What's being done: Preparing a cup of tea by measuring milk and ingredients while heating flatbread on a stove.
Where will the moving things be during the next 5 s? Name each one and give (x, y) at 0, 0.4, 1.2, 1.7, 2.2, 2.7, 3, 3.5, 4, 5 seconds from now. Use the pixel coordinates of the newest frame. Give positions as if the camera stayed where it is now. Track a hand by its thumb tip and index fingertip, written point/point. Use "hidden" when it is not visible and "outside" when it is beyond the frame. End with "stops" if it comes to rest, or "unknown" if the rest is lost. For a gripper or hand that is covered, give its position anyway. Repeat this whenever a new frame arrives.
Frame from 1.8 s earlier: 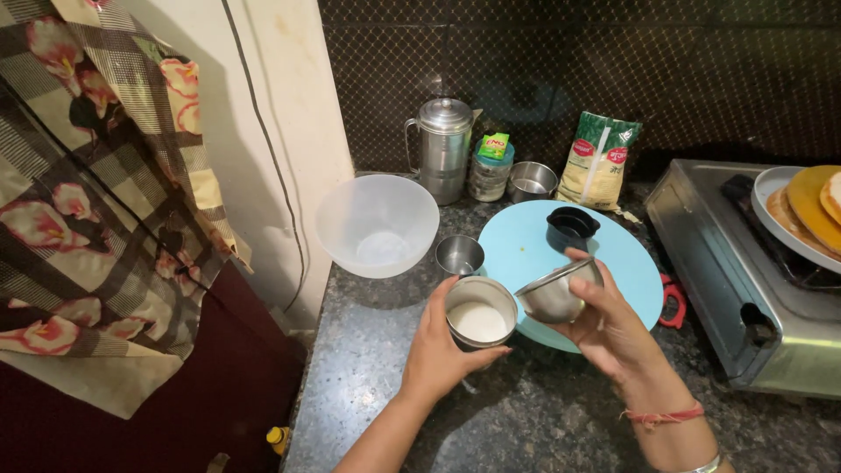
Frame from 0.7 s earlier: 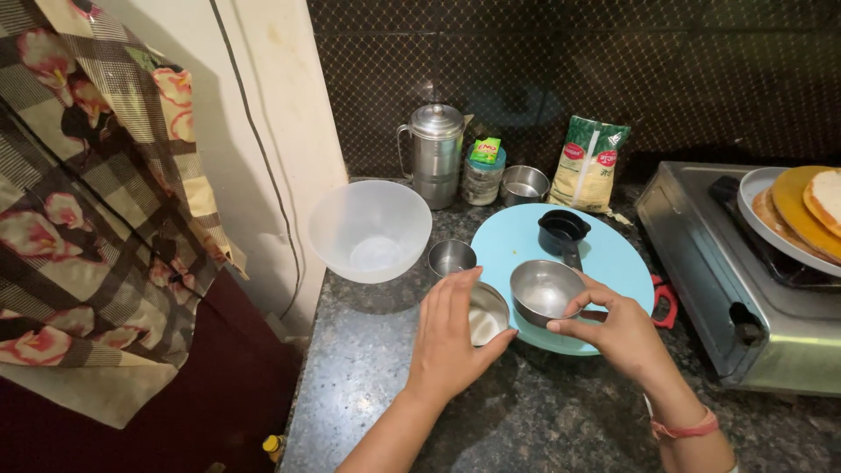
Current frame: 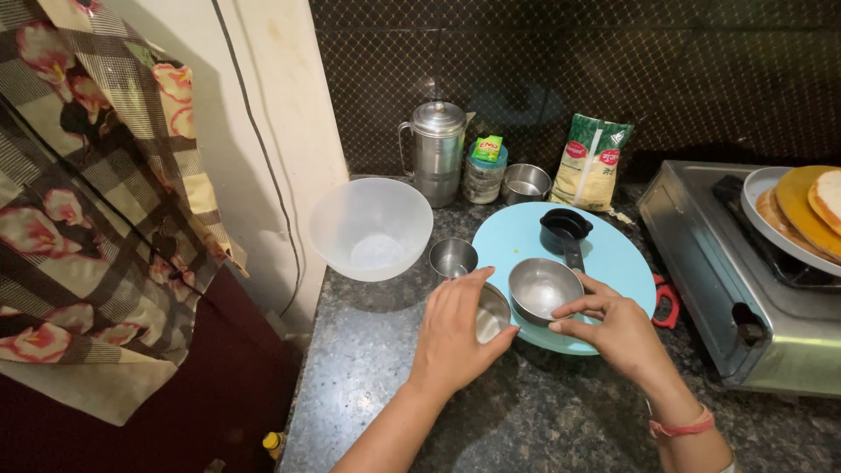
small round steel bowl: (545, 289) (547, 289) (560, 305) stops
left hand: (513, 330)/(487, 268) (512, 330)/(482, 265) (522, 275)/(500, 221) (514, 212)/(494, 169) (509, 192)/(500, 194) (576, 188)/(553, 172) (630, 185)/(604, 155) (720, 232)/(705, 174) (788, 288)/(797, 215) (815, 308)/outside
right hand: (554, 327)/(557, 313) (556, 332)/(560, 314) (552, 299)/(565, 256) (552, 251)/(581, 190) (590, 215)/(611, 176) (626, 209)/(653, 161) (647, 204)/(672, 159) (715, 210)/(767, 156) (783, 230)/outside outside

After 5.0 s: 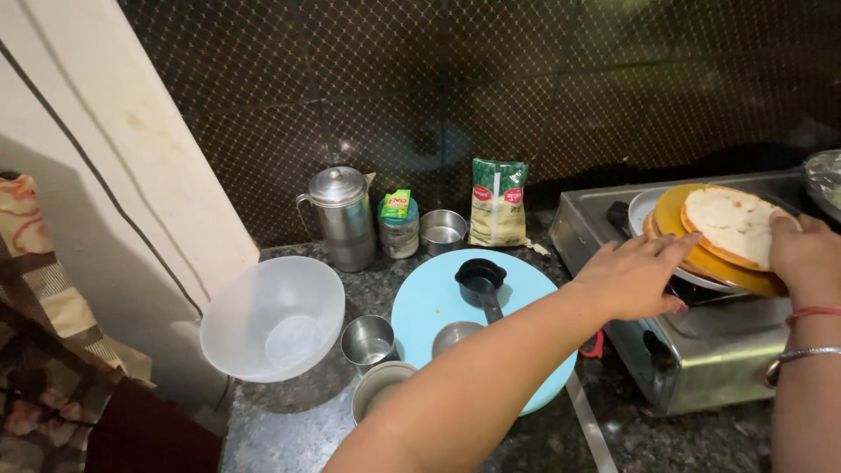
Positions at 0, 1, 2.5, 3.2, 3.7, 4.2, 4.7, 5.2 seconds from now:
left hand: (682, 311)/(696, 230) (715, 318)/(732, 240) outside outside outside outside outside outside
right hand: (781, 213)/(799, 222) (818, 230)/outside outside outside outside outside outside unknown

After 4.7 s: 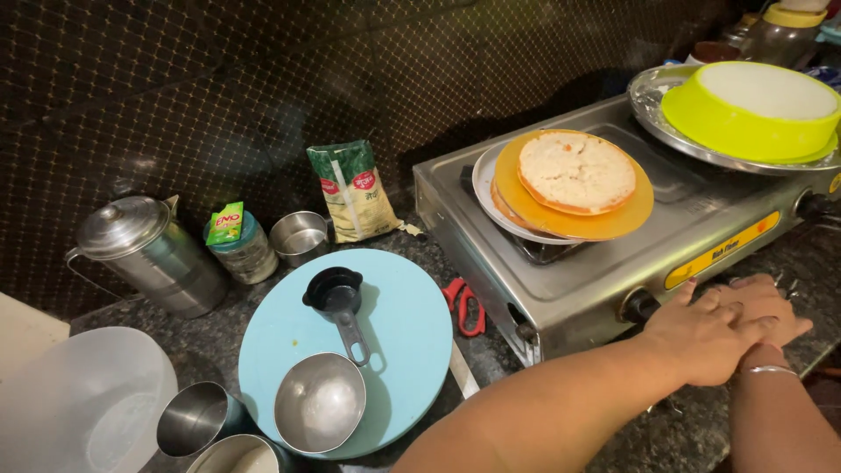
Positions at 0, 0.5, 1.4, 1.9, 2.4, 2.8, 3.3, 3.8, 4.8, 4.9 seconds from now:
steel spoon: hidden hidden (295, 280) (290, 302) (205, 325) (153, 411) outside (137, 411) (178, 397) (181, 390)
left hand: (737, 349)/(773, 319) (777, 310)/outside (244, 224)/(270, 176) (246, 262)/(263, 261) (155, 312)/(190, 291) (33, 337)/(117, 362) outside (21, 384)/(125, 399) outside outside

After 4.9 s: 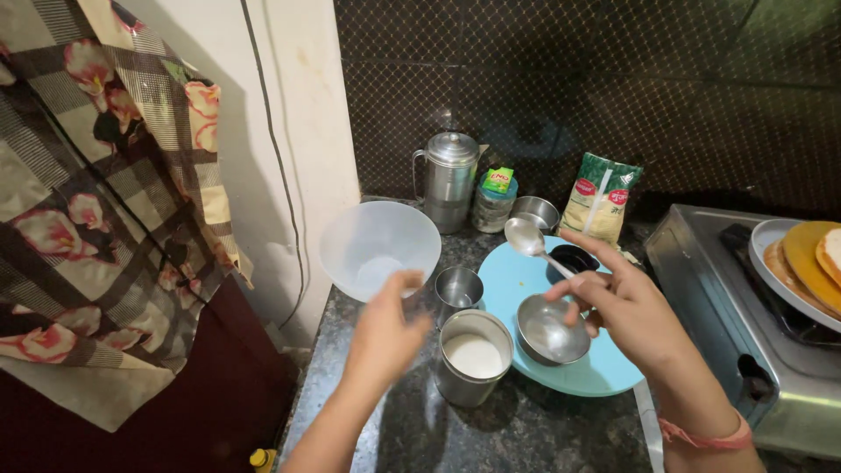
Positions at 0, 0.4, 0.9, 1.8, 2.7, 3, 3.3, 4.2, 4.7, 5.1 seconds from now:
steel canister of white sugar: (473, 357) (470, 352) (472, 357) (470, 329) (461, 221) (447, 224) (436, 229) (435, 239) stops
steel spoon: (555, 264) (554, 258) (559, 271) (609, 248) (528, 269) (517, 269) (507, 277) (500, 280) stops
left hand: (418, 306)/(414, 274) (494, 402)/(444, 317) (495, 389)/(452, 317) (506, 362)/(448, 274) (441, 270)/(452, 191) (434, 265)/(447, 194) (425, 265)/(445, 197) (420, 273)/(452, 216) (420, 275)/(458, 220) (421, 273)/(460, 219)
right hand: (576, 281)/(558, 251) (565, 290)/(542, 261) (571, 277)/(552, 267) (671, 236)/(619, 244) (562, 255)/(543, 265) (551, 258)/(526, 264) (544, 264)/(525, 271) (528, 268)/(514, 275) stops

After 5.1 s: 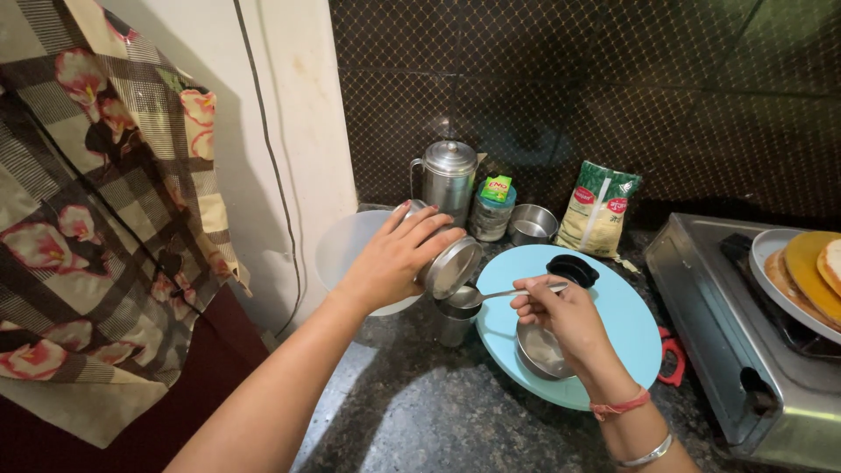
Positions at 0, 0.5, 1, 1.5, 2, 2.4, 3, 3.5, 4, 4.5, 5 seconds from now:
steel canister of white sugar: (442, 259) (444, 258) (448, 258) (446, 259) (446, 259) (449, 250) (490, 229) (531, 283) (543, 296) (550, 303) (552, 303)
steel spoon: (502, 293) (502, 293) (504, 292) (505, 291) (505, 291) (512, 291) (618, 296) (621, 313) (620, 325) stops
left hand: (422, 285)/(461, 230) (427, 287)/(464, 231) (430, 281)/(467, 231) (430, 286)/(464, 232) (431, 283)/(465, 232) (439, 281)/(452, 214) (501, 275)/(467, 190) (515, 321)/(538, 237) (517, 325)/(567, 270) (528, 308)/(577, 285) (532, 306)/(579, 289)
right hand: (531, 281)/(516, 288) (532, 280)/(517, 288) (532, 281)/(516, 286) (533, 280)/(518, 287) (532, 280)/(517, 286) (549, 279)/(532, 285) (668, 273)/(644, 287) (669, 287)/(646, 303) (658, 295)/(639, 314) (648, 296)/(632, 316) (644, 296)/(628, 316)

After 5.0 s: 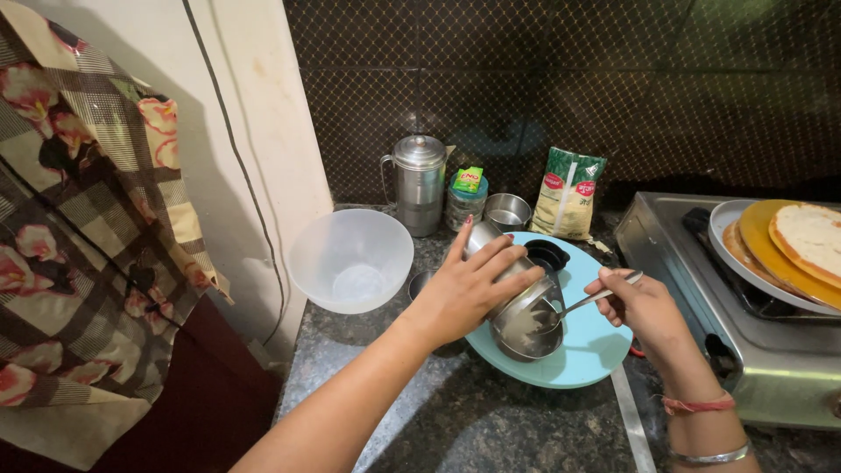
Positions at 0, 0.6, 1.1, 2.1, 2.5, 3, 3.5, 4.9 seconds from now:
steel canister of white sugar: (515, 285) (514, 283) (505, 272) (439, 282) (435, 319) (454, 367) (444, 372) (448, 384)
small round steel bowl: (531, 339) (531, 339) (531, 339) (522, 324) (514, 316) (518, 294) (498, 274) (403, 268)
steel spoon: (585, 301) (584, 302) (581, 304) (554, 293) (549, 288) (563, 268) (547, 247) (491, 242)
left hand: (497, 289)/(539, 269) (501, 287)/(541, 266) (499, 312)/(514, 235) (471, 309)/(411, 240) (459, 355)/(416, 277) (462, 419)/(435, 324) (437, 409)/(412, 324) (369, 238)/(411, 248)
right hand: (605, 271)/(592, 292) (603, 273)/(590, 293) (597, 277)/(586, 297) (548, 315)/(554, 307) (547, 309)/(548, 302) (557, 293)/(556, 284) (537, 271)/(536, 264) (520, 238)/(501, 237)

